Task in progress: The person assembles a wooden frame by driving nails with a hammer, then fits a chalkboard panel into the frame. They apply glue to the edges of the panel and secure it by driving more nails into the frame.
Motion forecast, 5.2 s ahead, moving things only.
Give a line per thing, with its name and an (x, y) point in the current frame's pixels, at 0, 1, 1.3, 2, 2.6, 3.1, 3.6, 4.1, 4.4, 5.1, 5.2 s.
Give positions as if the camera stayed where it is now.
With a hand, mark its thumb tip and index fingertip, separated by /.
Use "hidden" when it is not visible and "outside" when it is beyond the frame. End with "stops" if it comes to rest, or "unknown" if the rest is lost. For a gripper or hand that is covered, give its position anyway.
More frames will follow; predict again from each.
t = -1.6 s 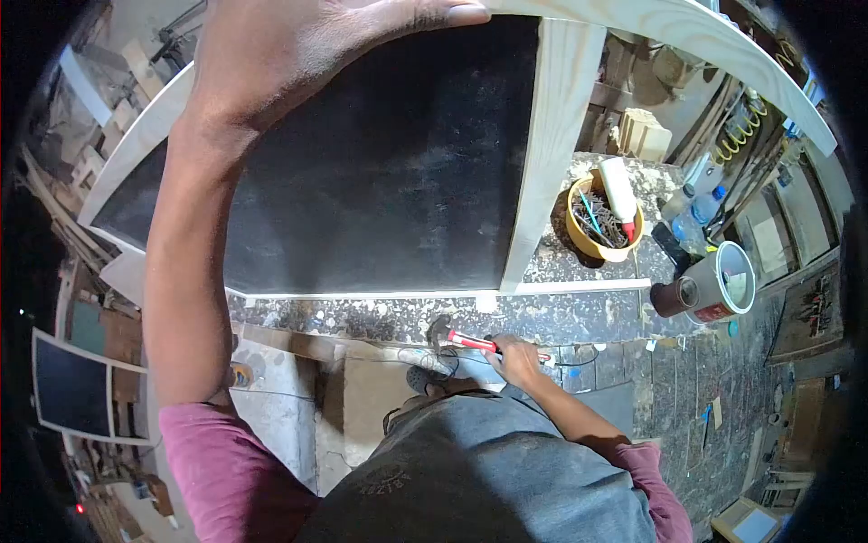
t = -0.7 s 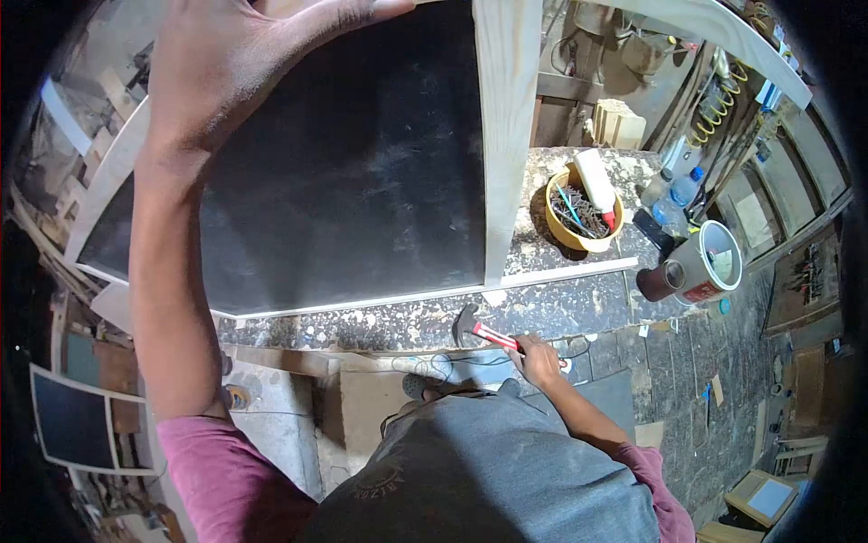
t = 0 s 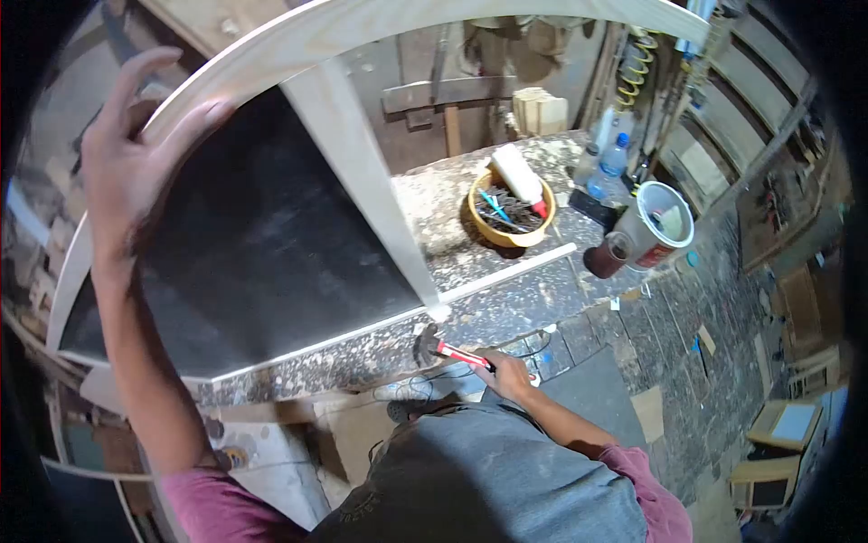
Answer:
wood-framed chalkboard with legs: (264, 244) (259, 248) (249, 252) (248, 268) (247, 258) (259, 253) (238, 264) (242, 271) (238, 269) (243, 271) (246, 269)
red-handled claw hammer: (464, 356) (587, 284) (568, 301) (598, 211) (597, 239) (592, 245) (627, 200) outside hidden outside hidden
left hand: (214, 106)/(183, 56) (211, 103)/(182, 52) (221, 103)/(190, 64) (222, 127)/(179, 109) (241, 106)/(187, 99) (239, 98)/(192, 90) (249, 113)/(190, 105) (302, 86)/(207, 101) (297, 84)/(208, 101) (299, 84)/(213, 94) (304, 82)/(219, 89)
right hand: (475, 367)/(482, 358) (588, 296)/(597, 303) (567, 313)/(575, 318) (589, 244)/(586, 234) (597, 253)/(600, 255) (593, 257)/(596, 265) (620, 224)/(613, 235) outside outside outside unknown

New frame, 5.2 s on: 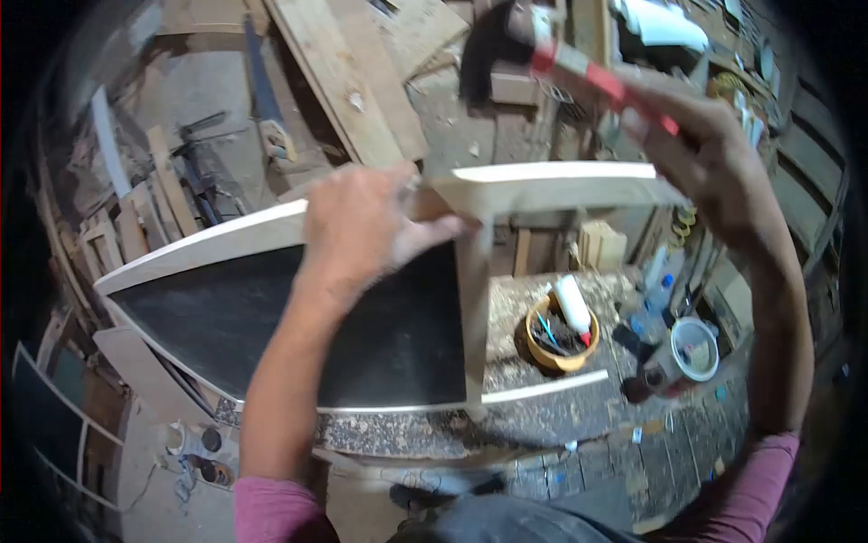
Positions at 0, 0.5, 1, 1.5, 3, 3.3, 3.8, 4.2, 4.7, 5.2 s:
red-handled claw hammer: (586, 79) (616, 369) (572, 318) (577, 318) (572, 217) (616, 209) (614, 114) (555, 138) hidden hidden
long nail: hidden hidden hidden hidden (356, 98) (429, 155) (429, 171) (434, 167) stops
left hand: (468, 227)/(397, 197) (502, 231)/(479, 175) (521, 230)/(493, 166) (476, 222)/(433, 167) (358, 93)/(377, 116) (412, 167)/(408, 167) (405, 173)/(398, 177) (405, 168)/(400, 173) (404, 171)/(400, 171) (404, 163)/(398, 166)
right hand: (634, 123)/(608, 79) (605, 379)/(607, 393) (572, 332)/(579, 326) (580, 331)/(584, 327) (466, 233)/(472, 236) (615, 286)/(617, 233) (644, 172)/(633, 153) (598, 163)/(600, 156) unknown

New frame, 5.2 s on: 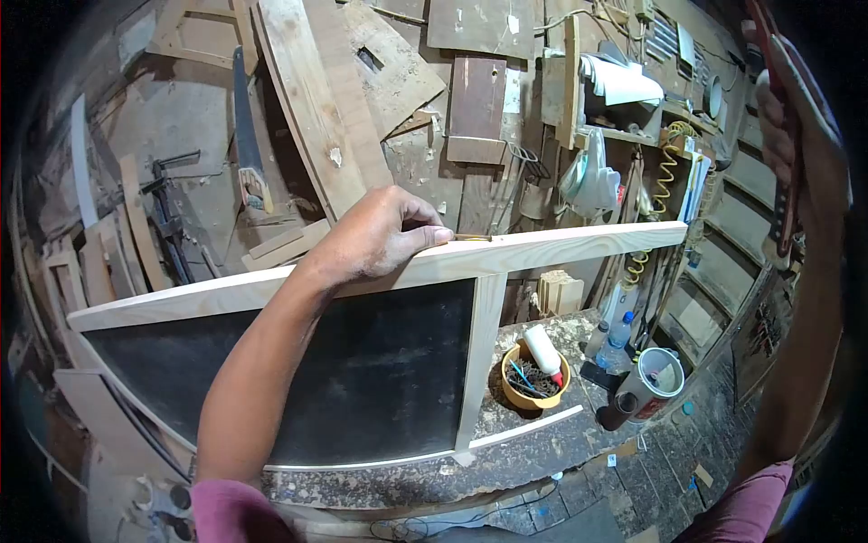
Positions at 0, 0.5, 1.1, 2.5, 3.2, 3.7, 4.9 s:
red-handled claw hammer: (776, 75) (609, 185) (775, 139) (669, 106) (765, 117) (567, 213) (163, 225)
long nail: (467, 238) (470, 242) (471, 245) (487, 248) (307, 246) (214, 248) (54, 322)
left hand: (447, 237)/(433, 237) (450, 244)/(437, 242) (452, 244)/(439, 242) (468, 247)/(443, 252) (456, 209)/(435, 226) (202, 256)/(197, 271) (50, 321)/(53, 320)
right hand: (773, 63)/(744, 36) (647, 231)/(631, 213) (754, 118)/(728, 121) (720, 167)/(710, 182) (767, 156)/(744, 165) (554, 270)/(555, 257) (155, 278)/(181, 237)

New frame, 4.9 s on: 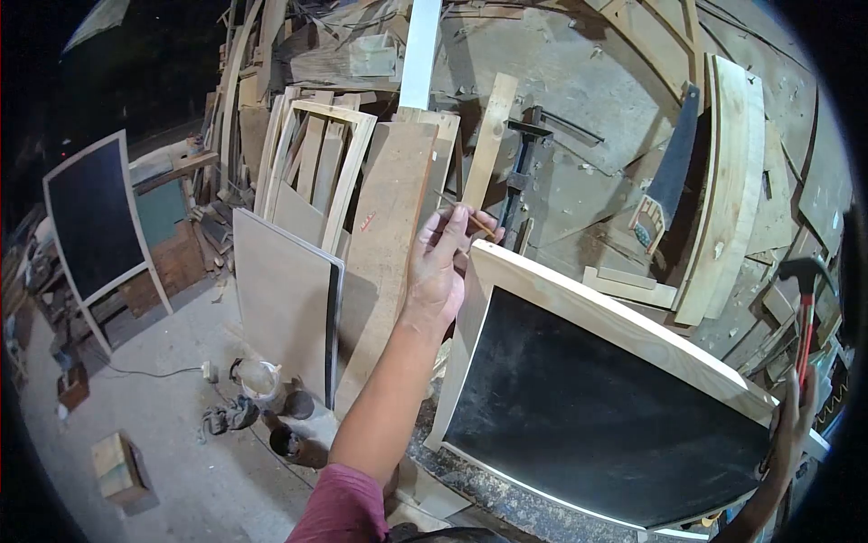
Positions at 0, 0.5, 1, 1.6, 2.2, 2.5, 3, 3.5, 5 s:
wood-framed chalkboard with legs: (583, 407) (583, 407) (583, 407) (583, 407) (583, 407) (583, 407) (583, 407) (583, 407) (584, 427)
red-handled claw hammer: (804, 339) (685, 233) (585, 230) (642, 194) (587, 206) (572, 211) (743, 102) (704, 135) hidden
long nail: (475, 221) (474, 229) (469, 225) (468, 220) (464, 217) (464, 217) (459, 219) (451, 217) (793, 430)
left hand: (460, 211)/(473, 215) (457, 216)/(468, 221) (456, 218)/(464, 217) (461, 215)/(471, 222) (458, 212)/(466, 221) (456, 212)/(465, 218) (458, 210)/(465, 218) (444, 206)/(456, 212) (589, 313)/(583, 276)
right hand: (795, 379)/(809, 364) (703, 288)/(693, 259) (617, 284)/(609, 240) (667, 261)/(669, 242) (619, 264)/(629, 279) (604, 261)/(613, 277) (752, 156)/(727, 149) (711, 199)/(705, 206) (780, 455)/(778, 452)

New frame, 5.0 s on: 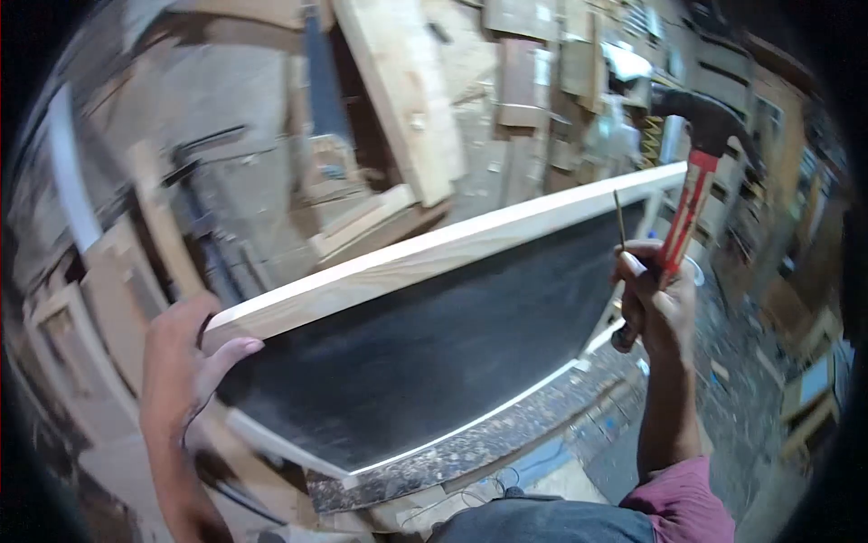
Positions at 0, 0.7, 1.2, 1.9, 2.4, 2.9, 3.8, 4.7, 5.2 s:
wood-framed chalkboard with legs: (434, 353) (645, 238) (682, 213) (684, 210) (686, 214) (634, 254) (465, 403) hidden hidden
red-handled claw hammer: (685, 217) (677, 310) (638, 279) (623, 283) (621, 280) (624, 280) hidden hidden hidden
left hand: (249, 348)/(214, 323) (610, 202)/(602, 185) (660, 185)/(653, 172) (665, 172)/(654, 167) (669, 183)/(667, 164) (603, 194)/(600, 170) outside unknown
right hand: (628, 256)/(621, 253) (668, 322)/(667, 327) (640, 290)/(639, 292) (630, 286)/(630, 279) (631, 287)/(631, 279) (634, 268)/(633, 266) (526, 225)/(533, 169) unknown

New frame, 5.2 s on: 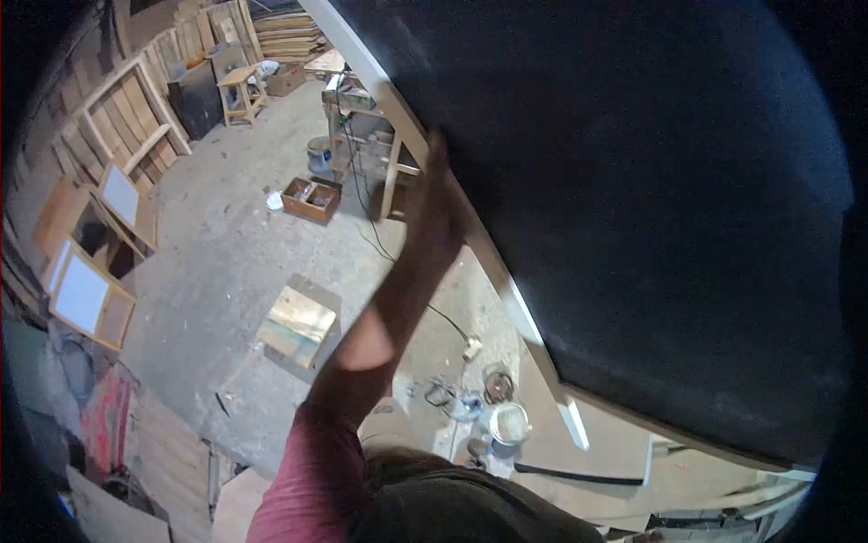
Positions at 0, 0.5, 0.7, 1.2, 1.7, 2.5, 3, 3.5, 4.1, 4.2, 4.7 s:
wood-framed chalkboard with legs: (637, 217) (494, 28) (489, 39) (482, 85) (470, 89) (476, 90) stops
left hand: (437, 137)/(462, 138) outside outside (401, 45)/(400, 49) (397, 52)/(396, 56) (402, 54)/(399, 56) (403, 57)/(394, 59) (399, 51)/(403, 55) (393, 177)/(386, 186) (396, 165)/(390, 175) (382, 110)/(377, 114)

